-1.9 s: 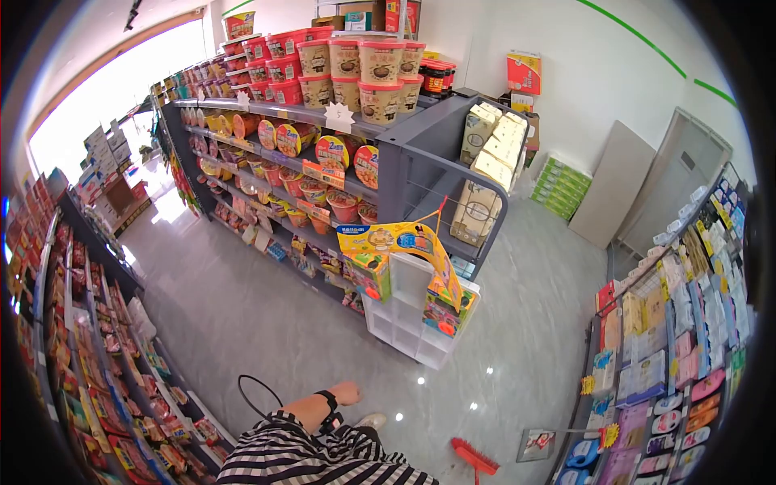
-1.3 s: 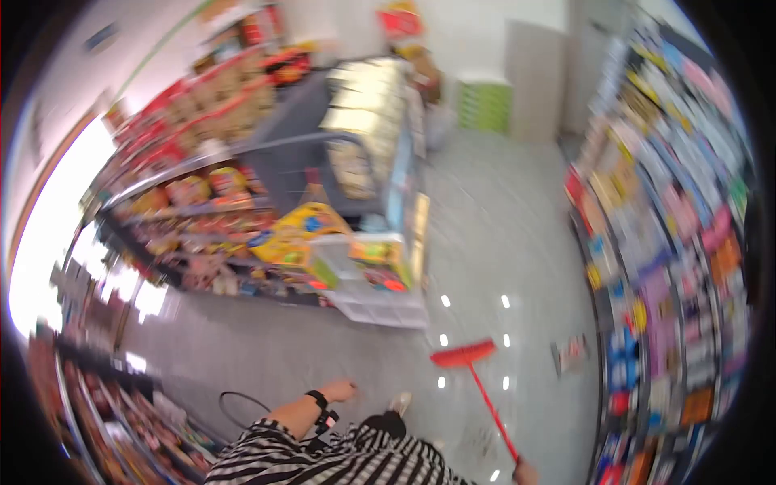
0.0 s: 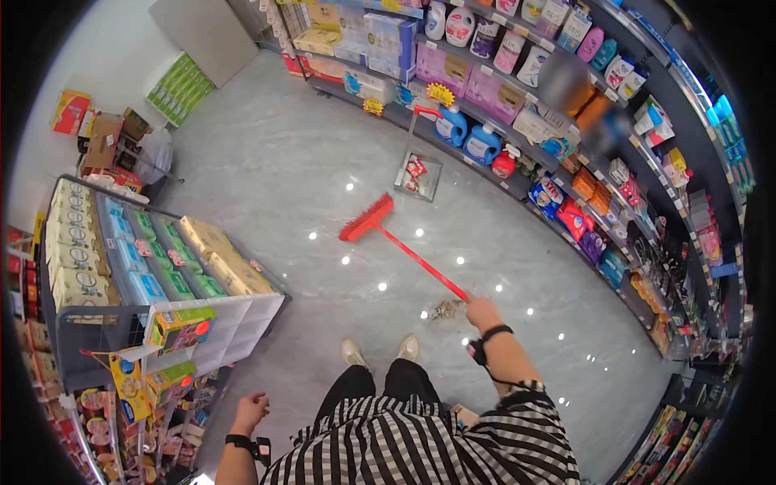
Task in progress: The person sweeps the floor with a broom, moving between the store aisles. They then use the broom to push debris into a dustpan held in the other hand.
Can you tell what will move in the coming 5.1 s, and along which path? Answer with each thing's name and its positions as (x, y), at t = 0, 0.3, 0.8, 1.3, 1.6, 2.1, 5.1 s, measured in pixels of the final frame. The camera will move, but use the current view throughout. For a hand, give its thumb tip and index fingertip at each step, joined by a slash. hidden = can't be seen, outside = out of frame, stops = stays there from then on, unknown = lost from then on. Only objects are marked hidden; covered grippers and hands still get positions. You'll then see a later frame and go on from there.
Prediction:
red broom: (412, 256) (483, 307) (436, 275) (302, 234) (281, 223) (386, 249) (340, 125)
left hand: (265, 400)/(265, 396) (281, 387)/(280, 383) (277, 366)/(274, 360) (252, 348)/(250, 340) (245, 327)/(244, 320) (253, 291)/(254, 284) (243, 269)/(238, 260)
right hand: (471, 304)/(466, 294) (543, 375)/(540, 359) (507, 357)/(506, 342) (370, 276)/(366, 267) (335, 259)/(332, 250) (480, 307)/(475, 290) (404, 161)/(400, 159)

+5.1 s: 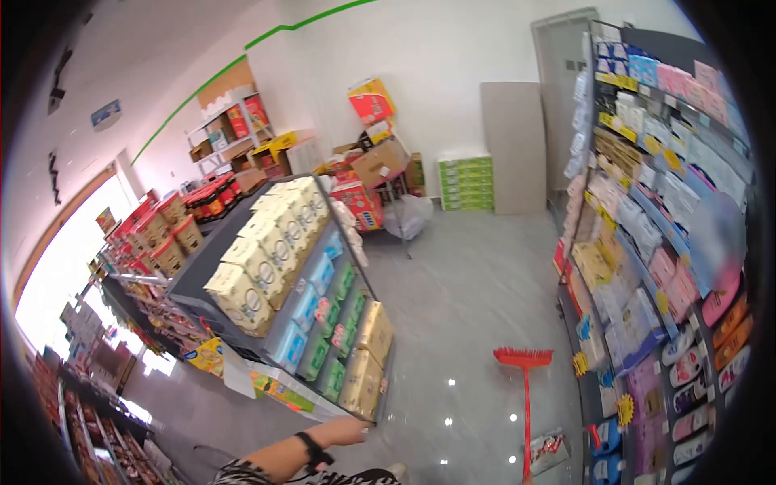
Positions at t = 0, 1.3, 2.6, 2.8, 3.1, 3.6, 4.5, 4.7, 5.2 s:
red broom: (527, 409) outside hidden hidden outside hidden outside outside outside
left hand: (354, 442)/(359, 430) (372, 457)/(383, 446) (550, 459)/(554, 452) (564, 459)/(568, 451) (549, 471)/(552, 464) outside/(563, 480) (580, 466)/(580, 462) outside/(585, 484) outside

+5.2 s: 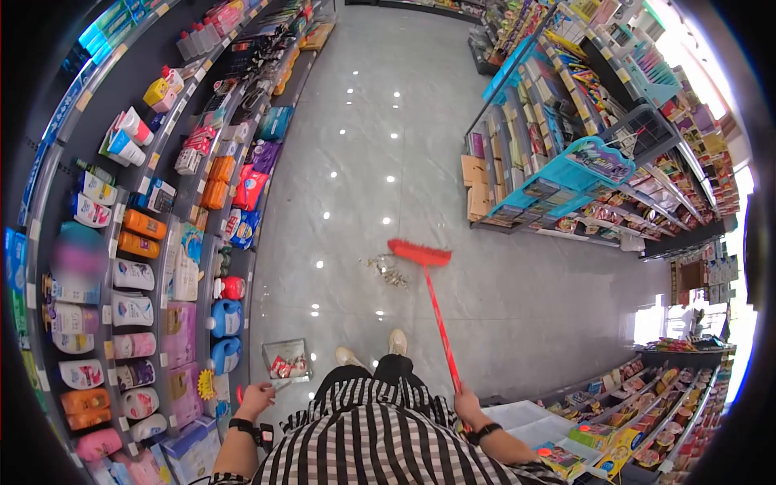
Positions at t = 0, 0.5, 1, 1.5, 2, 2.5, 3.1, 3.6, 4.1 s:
red broom: (436, 312) (471, 366) (477, 345) (492, 326) (385, 277) (397, 278) (412, 288) (408, 317) (437, 296)
metal dustpan with long red-grip handle: (286, 361) (286, 361) (286, 361) (286, 361) (286, 361) (286, 361) (286, 361) (287, 361) (298, 348)
small pile of brown debris: (389, 272) (389, 272) (389, 272) (393, 269) (388, 274) (388, 274) (388, 274) (370, 280) (371, 277)
left hand: (273, 390)/(271, 386) (302, 357)/(299, 353) (313, 380)/(311, 379) (330, 372)/(327, 369) (304, 414)/(300, 411) (299, 446)/(297, 443) (254, 410)/(244, 408) (258, 400)/(253, 400) (276, 368)/(276, 376)
right hand: (459, 393)/(461, 383) (511, 454)/(513, 447) (526, 416)/(528, 408) (568, 389)/(568, 379) (473, 313)/(471, 304) (488, 299)/(485, 291) (489, 357)/(490, 349) (459, 393)/(464, 386) (473, 390)/(476, 382)

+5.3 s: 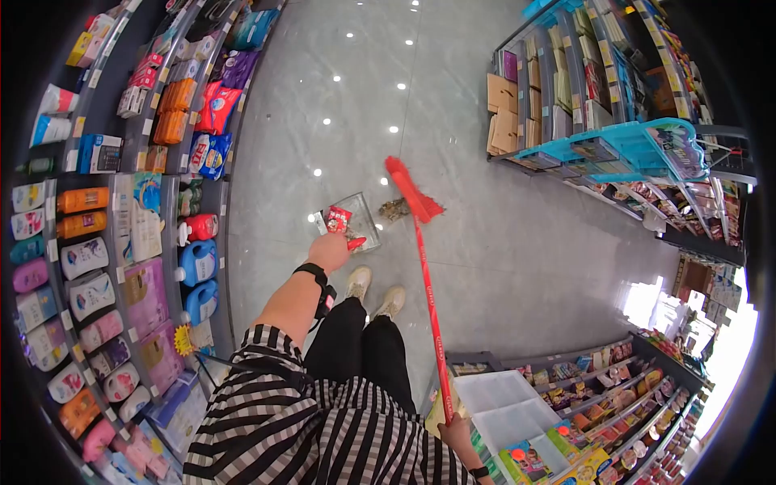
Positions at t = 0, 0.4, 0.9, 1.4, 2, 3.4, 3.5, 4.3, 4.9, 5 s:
red broom: (429, 293) (390, 295) (412, 306) (410, 273) (376, 314) (330, 361) (330, 351) (313, 360) (295, 376) (288, 382)
metal dustpan with long red-grip handle: (348, 224) (343, 224) (337, 232) (331, 235) (322, 245) (301, 276) (300, 275) (287, 289) (277, 300) (276, 301)
small pile of brown debris: (394, 210) (352, 231) (341, 240) (331, 245) (322, 251) (295, 295) (290, 295) (269, 310) (263, 319) (260, 321)
left hand: (345, 249)/(341, 251) (341, 255)/(338, 256) (324, 269)/(321, 271) (309, 281)/(303, 283) (297, 291)/(290, 295) (276, 330)/(270, 330) (270, 336)/(265, 337) (247, 355)/(249, 355) (244, 359)/(241, 360) (243, 361)/(240, 362)
right hand: (440, 425)/(451, 422) (451, 452)/(456, 448) (442, 439)/(453, 435) (451, 426)/(462, 421) (447, 461)/(457, 456) (406, 472)/(415, 467) (400, 473)/(410, 470) (374, 484)/(383, 478) (352, 480)/(363, 475) outside/(361, 481)

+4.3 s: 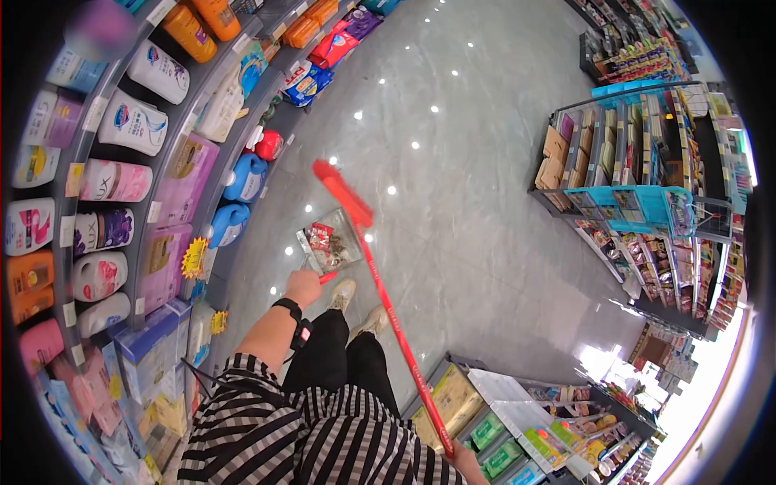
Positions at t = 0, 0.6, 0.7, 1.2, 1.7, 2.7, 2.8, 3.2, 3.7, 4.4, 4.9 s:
red broom: (388, 308) (369, 320) (359, 326) (377, 292) (375, 316) (334, 336) (323, 358) (352, 348) (311, 388) (286, 411) (288, 382)
metal dustpan with long red-grip handle: (330, 242) (312, 254) (311, 255) (296, 265) (289, 272) (273, 306) (275, 314) (272, 337) (259, 350) (241, 363) (231, 368)
small pile of brown debris: (335, 249) (318, 259) (314, 261) (301, 272) (294, 277) (279, 310) (280, 318) (279, 341) (266, 353) (248, 365) (238, 372)
left hand: (315, 285)/(313, 287) (303, 291)/(294, 293) (302, 292)/(293, 294) (287, 305)/(279, 308) (277, 320)/(270, 323) (264, 339)/(259, 342) (265, 343)/(259, 345) (264, 363)/(257, 363) (260, 373)/(255, 372) (246, 386)/(243, 385) (240, 397)/(237, 397)
right hand: (440, 453)/(449, 445) (423, 447)/(431, 442) (428, 455)/(431, 449) (428, 419)/(437, 412) (442, 456)/(450, 449) (415, 436)/(423, 429) (414, 455)/(422, 447) (417, 450)/(423, 444) outside/(409, 481) outside (351, 475)/(358, 471)

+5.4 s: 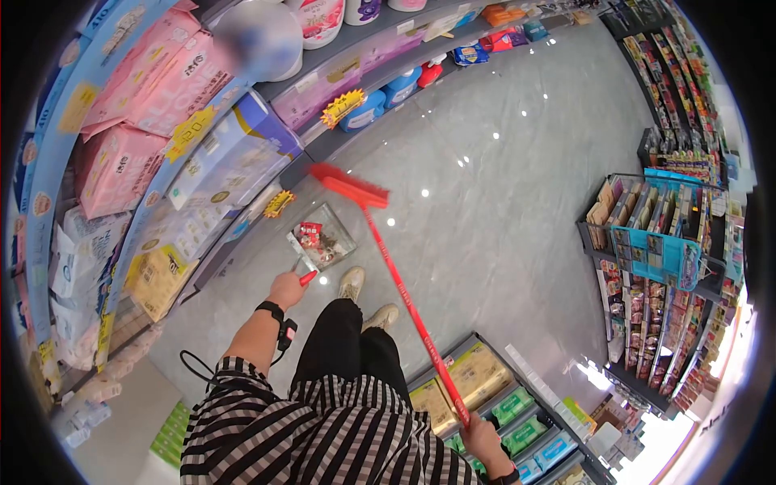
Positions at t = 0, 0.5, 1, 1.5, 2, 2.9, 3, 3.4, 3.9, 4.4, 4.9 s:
red broom: (399, 284) (354, 317) (441, 305) (397, 303) (368, 290) (561, 242) (548, 242) (595, 203) (631, 163) (591, 142) (634, 167)
metal dustpan with long red-grip handle: (321, 239) (304, 252) (294, 263) (276, 325) (300, 390) (360, 358) (374, 347) (441, 296) (481, 217) (543, 148) (570, 134)
small pile of brown debris: (326, 247) (307, 261) (299, 276) (289, 327) (308, 385) (370, 351) (384, 338) (448, 288) (487, 212) (547, 149) (573, 137)
left hand: (307, 285)/(298, 287) (292, 296)/(284, 298) (278, 326)/(271, 327) (259, 386)/(264, 396) (276, 467)/(285, 472) (320, 419)/(328, 424) (335, 414)/(344, 419) (395, 409)/(407, 415) (436, 261)/(441, 271) (538, 188)/(542, 199) (565, 138)/(569, 147)
right hand: (461, 429)/(469, 424) (439, 440)/(447, 432) (506, 436)/(516, 430) (510, 353)/(509, 337) (442, 292)/(429, 283) (637, 266)/(625, 252) (615, 258)/(603, 246) (642, 222)/(632, 214) (674, 210)/(668, 200) (624, 172)/(615, 165) (665, 214)/(661, 206)

